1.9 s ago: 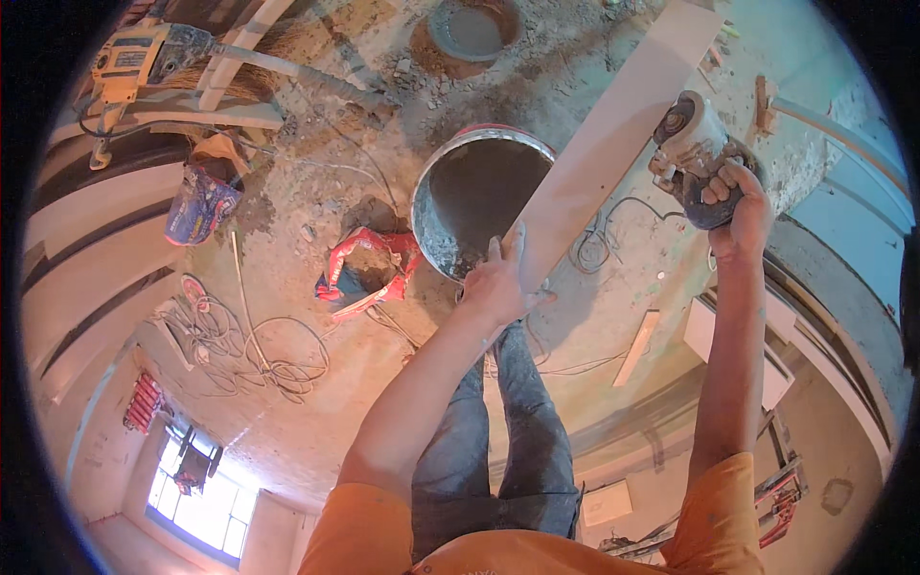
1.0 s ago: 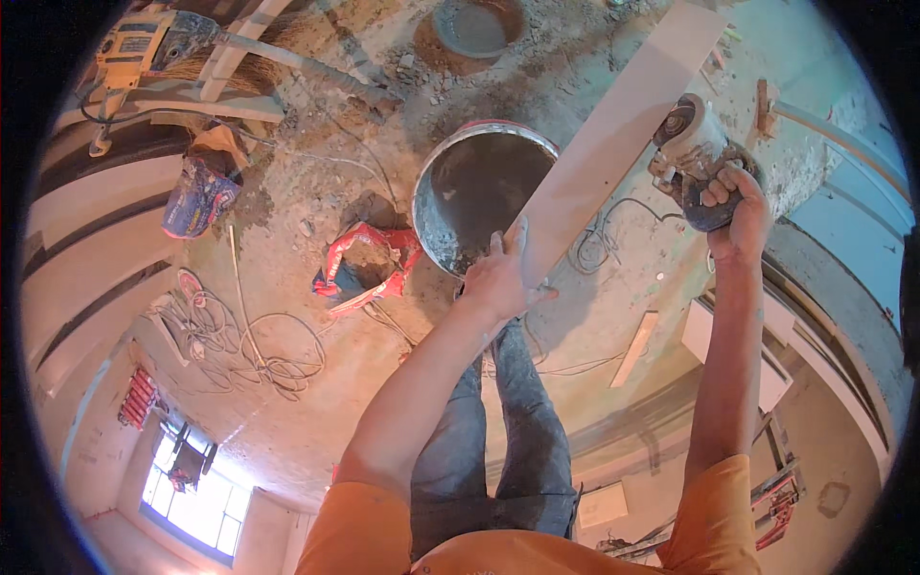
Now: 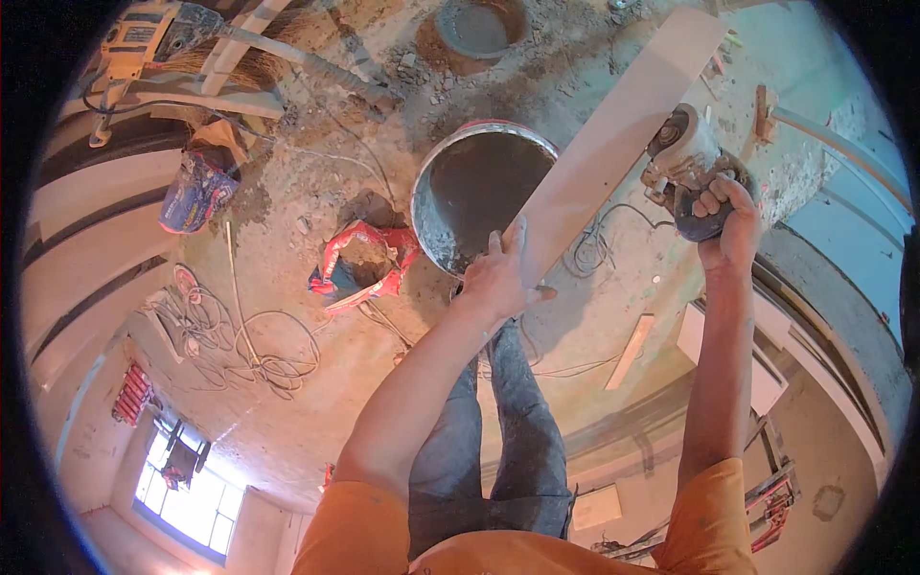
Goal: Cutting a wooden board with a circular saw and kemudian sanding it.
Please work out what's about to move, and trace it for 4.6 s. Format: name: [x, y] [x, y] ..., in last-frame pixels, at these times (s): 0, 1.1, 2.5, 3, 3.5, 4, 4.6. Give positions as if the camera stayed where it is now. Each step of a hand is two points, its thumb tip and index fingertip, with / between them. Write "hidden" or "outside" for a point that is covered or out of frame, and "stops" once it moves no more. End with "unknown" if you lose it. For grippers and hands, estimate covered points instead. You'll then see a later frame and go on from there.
handheld circular saw: [691, 164] [685, 174] [679, 181] [674, 180] [672, 183] [670, 185] [663, 193]
right hand: [721, 178]/[723, 171] [714, 187]/[716, 184] [709, 201]/[710, 195] [704, 199]/[709, 207] [701, 204]/[705, 209] [697, 209]/[700, 212] [693, 214]/[698, 226]

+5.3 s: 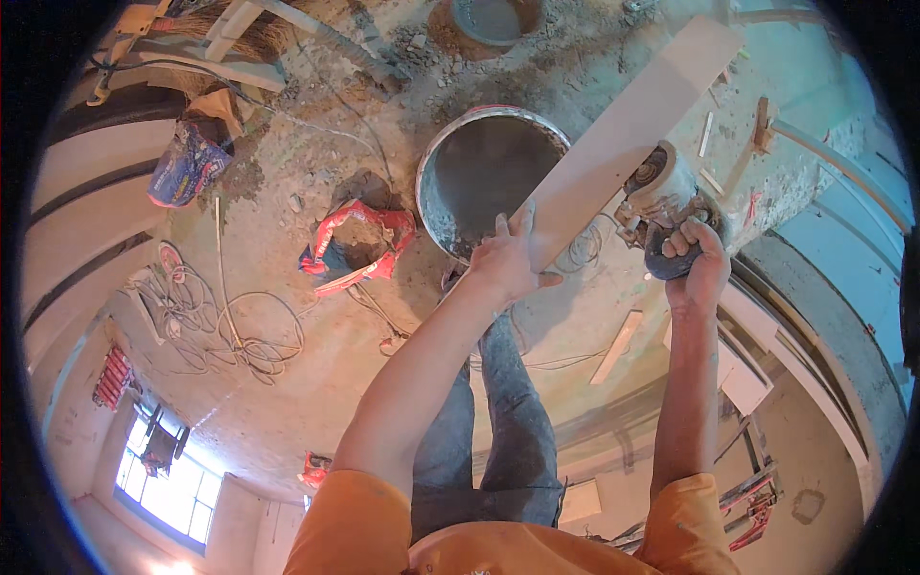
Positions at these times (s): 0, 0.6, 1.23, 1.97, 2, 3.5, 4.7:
long beige board: [612, 144] [612, 144] [611, 145] [612, 148] [612, 147] [611, 147] [555, 203]
handheld circular saw: [667, 198] [660, 205] [651, 214] [641, 226] [641, 226] [618, 249] [619, 255]
right hand: [693, 222]/[696, 224] [685, 229]/[690, 237] [677, 236]/[680, 245] [668, 250]/[671, 252] [667, 250]/[670, 253] [638, 273]/[644, 273] [641, 289]/[643, 292]

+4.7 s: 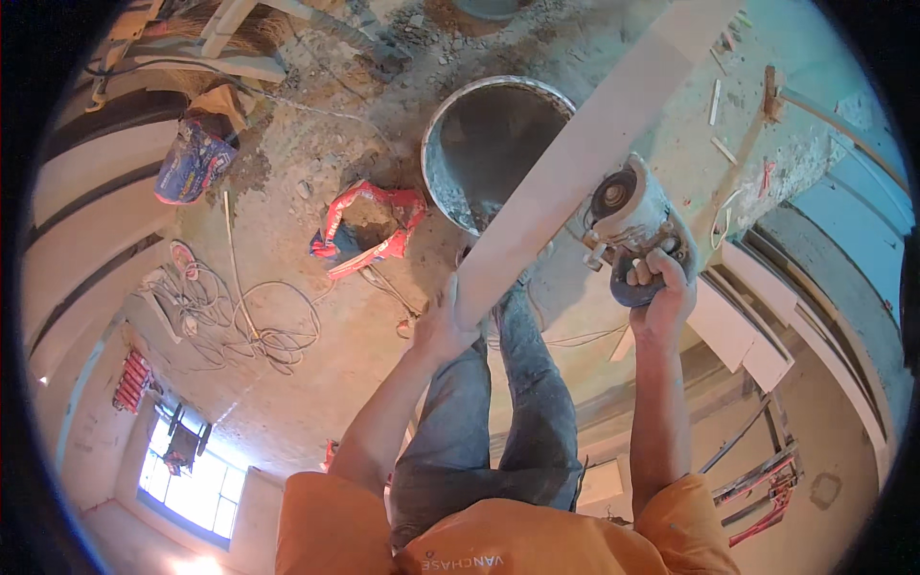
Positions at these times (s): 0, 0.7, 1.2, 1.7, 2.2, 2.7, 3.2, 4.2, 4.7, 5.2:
long beige board: [568, 172] [528, 191] [536, 201] [544, 197] [548, 197] stops
handheld circular saw: [635, 218] [645, 301] [636, 236] [631, 226] [626, 227] [621, 230] [615, 233] [607, 245] [601, 250] [598, 255]
left hand: [480, 326]/[456, 266] [469, 339]/[443, 271] [479, 342]/[449, 277] stops
right hand: [660, 253]/[662, 256] [668, 323]/[669, 319] [659, 256]/[665, 249] [656, 245]/[661, 237] [653, 243]/[655, 247] [647, 251]/[651, 242] [640, 254]/[646, 249] [632, 264]/[637, 263] [626, 269]/[631, 270] [622, 272]/[625, 283]

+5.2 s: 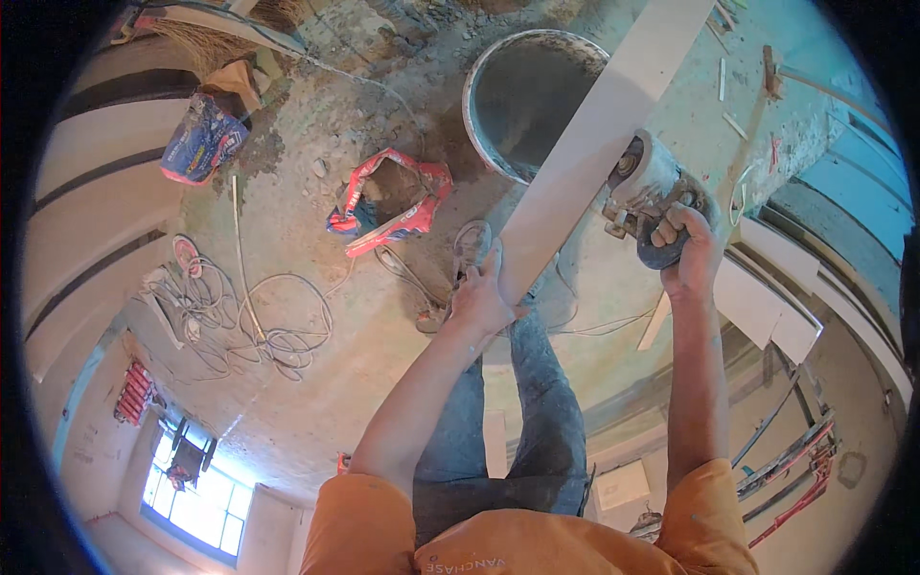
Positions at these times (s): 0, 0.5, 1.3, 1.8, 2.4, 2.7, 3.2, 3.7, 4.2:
handheld circular saw: [653, 190] [647, 197] [640, 210] [649, 195] [643, 205] [633, 215] [629, 219] [624, 228] [618, 232]
right hand: [678, 206]/[683, 216] [671, 217]/[677, 220] [662, 229]/[667, 225] [674, 216]/[680, 220] [668, 224]/[674, 229] [660, 233]/[668, 235] [654, 239]/[659, 239] [649, 249]/[651, 246] [642, 257]/[647, 259]

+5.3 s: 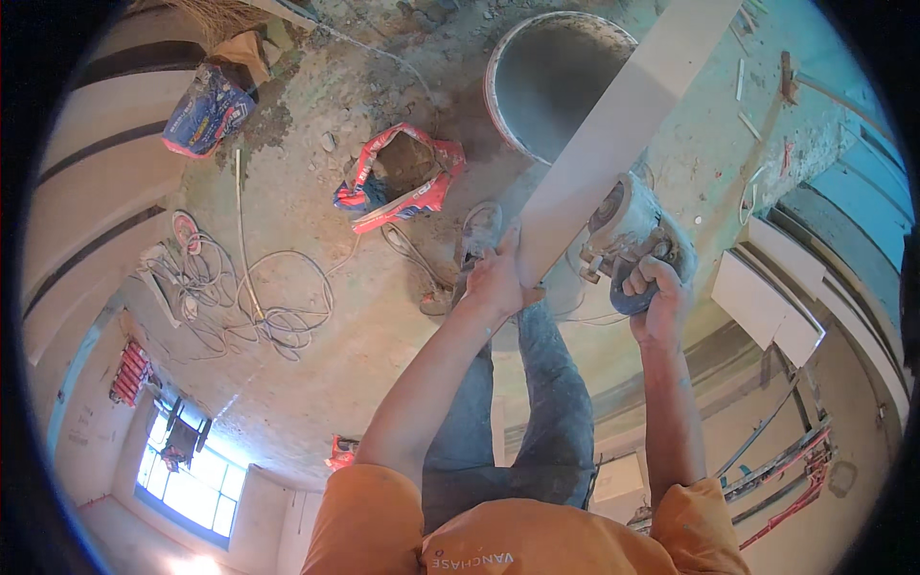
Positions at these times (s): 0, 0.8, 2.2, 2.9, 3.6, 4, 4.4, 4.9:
long beige board: [607, 137] [605, 138] [604, 143] [604, 144] [584, 169] [558, 171] [539, 164] [552, 174]
handheld circular saw: [631, 234] [620, 246] [599, 266] [592, 273] [637, 289] [648, 314] [631, 330] [637, 371]
left hand: [538, 299]/[510, 228] [538, 298]/[506, 228] [536, 298]/[508, 220] [538, 301]/[507, 222] [519, 314]/[476, 245] [506, 317]/[481, 251] [489, 275]/[484, 259] [498, 245]/[500, 253]
right hand: [648, 259]/[651, 257] [635, 273]/[640, 275] [609, 298]/[613, 287] [599, 308]/[604, 293] [653, 318]/[658, 298] [664, 343]/[666, 332] [648, 361]/[650, 352] [644, 398]/[650, 386]

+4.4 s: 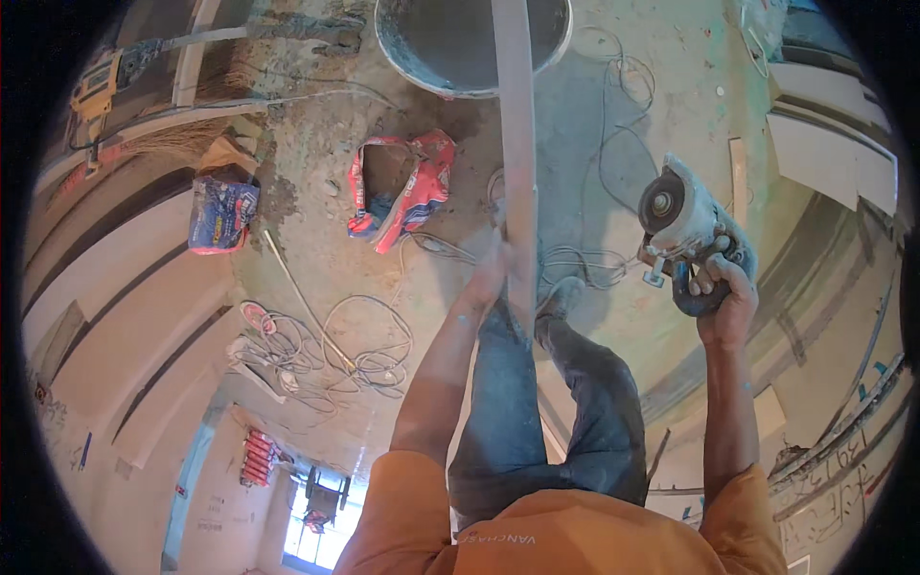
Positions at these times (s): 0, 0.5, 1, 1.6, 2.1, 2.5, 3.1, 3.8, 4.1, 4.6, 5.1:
long beige board: [516, 108] [537, 111] [548, 93] [551, 93] [561, 101] [565, 98] [567, 102] [574, 112] stops
handheld circular saw: [687, 230] [718, 280] [724, 213] [691, 183] [668, 224] [645, 186] [644, 188] [645, 187] [643, 189] [644, 194] hidden
left hand: [519, 238]/[517, 227] [519, 205]/[534, 216] [530, 215]/[554, 222] [541, 178]/[563, 183] [551, 189]/[562, 186] [554, 185]/[568, 198] [557, 186]/[570, 201] [561, 186]/[573, 207] [562, 186]/[574, 203] stops
right hand: [724, 260]/[722, 249] [740, 313]/[742, 295] [767, 260]/[757, 237] [736, 215]/[729, 187] [696, 245]/[695, 227] [682, 194]/[681, 191] [679, 197]/[678, 187] [681, 199]/[682, 193] [682, 201]/[684, 202] [683, 207]/[684, 202] unknown

